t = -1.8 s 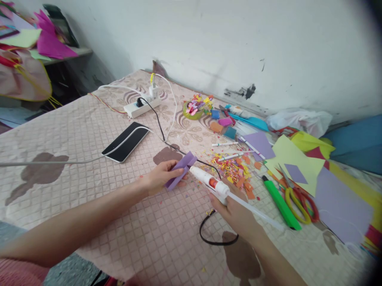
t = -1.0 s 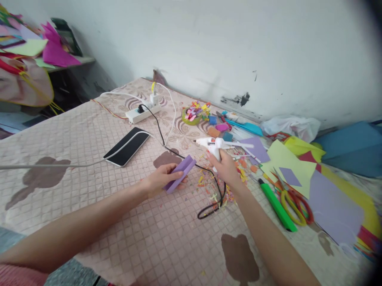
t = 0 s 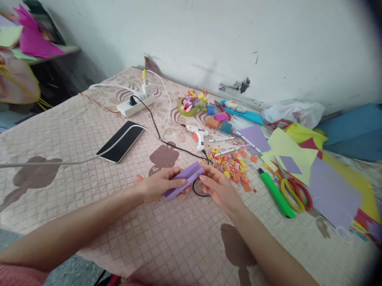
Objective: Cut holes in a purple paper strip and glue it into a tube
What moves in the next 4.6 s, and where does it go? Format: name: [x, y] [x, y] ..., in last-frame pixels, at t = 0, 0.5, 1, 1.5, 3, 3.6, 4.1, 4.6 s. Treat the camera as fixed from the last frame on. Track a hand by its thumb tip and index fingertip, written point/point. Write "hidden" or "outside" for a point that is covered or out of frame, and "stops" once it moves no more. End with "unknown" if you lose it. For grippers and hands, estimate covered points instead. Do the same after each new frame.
left hand: [191, 182]/[191, 181] [192, 183]/[193, 180] [190, 180]/[194, 176] [191, 181]/[195, 179] [191, 183]/[192, 181] [191, 190]/[194, 182] [189, 189]/[192, 179] [186, 187]/[191, 178]
right hand: [199, 177]/[198, 167] [198, 175]/[199, 173] [199, 174]/[201, 172] [198, 179]/[199, 168] [195, 186]/[200, 174] [196, 184]/[201, 175] [197, 184]/[203, 170] [205, 175]/[208, 180]

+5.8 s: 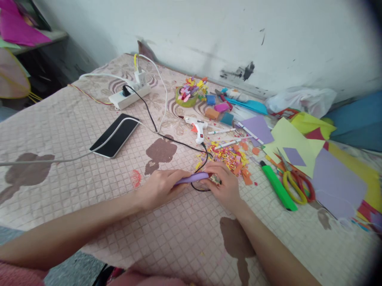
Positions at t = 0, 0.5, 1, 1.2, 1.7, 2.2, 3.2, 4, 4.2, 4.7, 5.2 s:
folded purple paper strip: [190, 179] [190, 179] [191, 178] [191, 177] [191, 179] [195, 175] [193, 176] [214, 187] [219, 186] [220, 192] [222, 194]
left hand: [186, 184]/[190, 177] [186, 185]/[190, 177] [186, 182]/[188, 175] [185, 182]/[189, 177] [187, 184]/[191, 179] [185, 180]/[190, 176] [185, 180]/[190, 175] [200, 189]/[212, 188] [206, 189]/[218, 189] [207, 195]/[219, 193] [210, 196]/[219, 193]
right hand: [201, 179]/[204, 173] [200, 180]/[200, 174] [203, 178]/[202, 177] [200, 180]/[198, 173] [197, 181]/[193, 178] [205, 180]/[205, 171] [224, 177]/[219, 171] [241, 195]/[233, 194] [246, 193]/[239, 189] [244, 199]/[233, 196] [233, 202]/[232, 199]

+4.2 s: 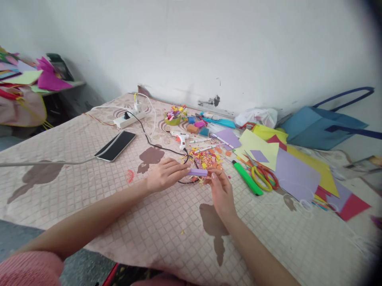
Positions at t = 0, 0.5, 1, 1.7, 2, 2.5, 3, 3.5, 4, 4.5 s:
folded purple paper strip: [193, 172] [193, 175] [195, 177] [196, 180] [196, 180] [189, 186] [180, 198] [181, 199] [188, 180] [174, 159]
left hand: [184, 175]/[191, 171] [184, 179]/[192, 175] [187, 181]/[192, 176] [187, 186]/[196, 181] [187, 185]/[196, 180] [192, 181]/[192, 184] [194, 192]/[187, 196] [193, 194]/[188, 196] [189, 181]/[190, 176] [171, 153]/[172, 155]
right hand: [212, 174]/[208, 173] [210, 177]/[203, 178] [203, 181]/[204, 181] [208, 177]/[206, 182] [206, 177]/[205, 181] [202, 180]/[204, 186] [196, 184]/[194, 191] [195, 185]/[196, 193] [202, 180]/[204, 181] [188, 224]/[181, 216]

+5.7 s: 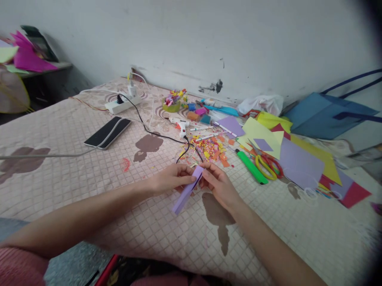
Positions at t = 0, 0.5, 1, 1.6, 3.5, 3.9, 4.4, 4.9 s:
folded purple paper strip: [187, 191] [182, 195] [183, 192] [170, 172] [148, 148] stops
white hot glue gun: [181, 126] [181, 126] [181, 126] [181, 126] [188, 134] [187, 137] stops
left hand: [200, 180]/[197, 183] [198, 184]/[198, 186] [198, 193]/[199, 188] [185, 156]/[185, 168] [158, 138]/[159, 141] [158, 139]/[161, 140] stops
right hand: [202, 171]/[199, 168] [197, 172]/[198, 174] [198, 171]/[199, 175] [185, 157]/[184, 159] [186, 144]/[189, 151] [183, 146]/[188, 154] stops

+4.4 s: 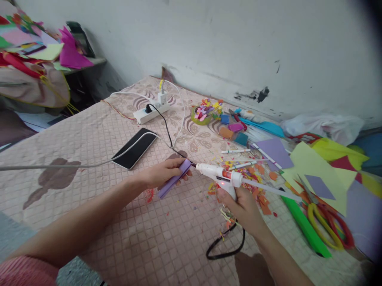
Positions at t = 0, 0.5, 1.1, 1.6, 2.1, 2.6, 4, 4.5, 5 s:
white hot glue gun: [223, 176] [222, 176] [219, 179] [215, 184] [220, 177] [216, 182] [220, 177] [223, 143] [220, 150]
right hand: [219, 189]/[223, 198] [218, 189]/[222, 197] [216, 191]/[214, 191] [213, 196]/[213, 202] [218, 189]/[220, 197] [214, 195]/[218, 204] [217, 189]/[222, 201] [220, 148]/[218, 156] [202, 180]/[200, 167]

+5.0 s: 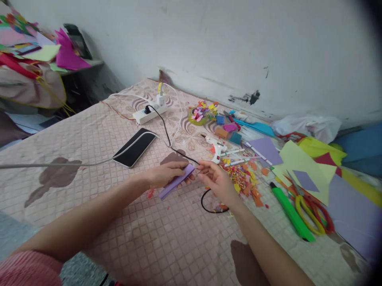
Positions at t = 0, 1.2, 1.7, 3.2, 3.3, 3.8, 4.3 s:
folded purple paper strip: [177, 181] [176, 186] [177, 187] [179, 186] [179, 186] [180, 187] [187, 180]
left hand: [190, 174]/[196, 172] [193, 177]/[194, 178] [193, 177]/[193, 178] [190, 186]/[197, 178] [189, 187]/[196, 178] [191, 188]/[199, 168] [192, 193]/[199, 177]
right hand: [200, 175]/[198, 164] [194, 175]/[191, 169] [193, 174]/[192, 170] [200, 169]/[196, 171] [198, 169]/[197, 171] [192, 177]/[192, 167] [197, 173]/[198, 168]

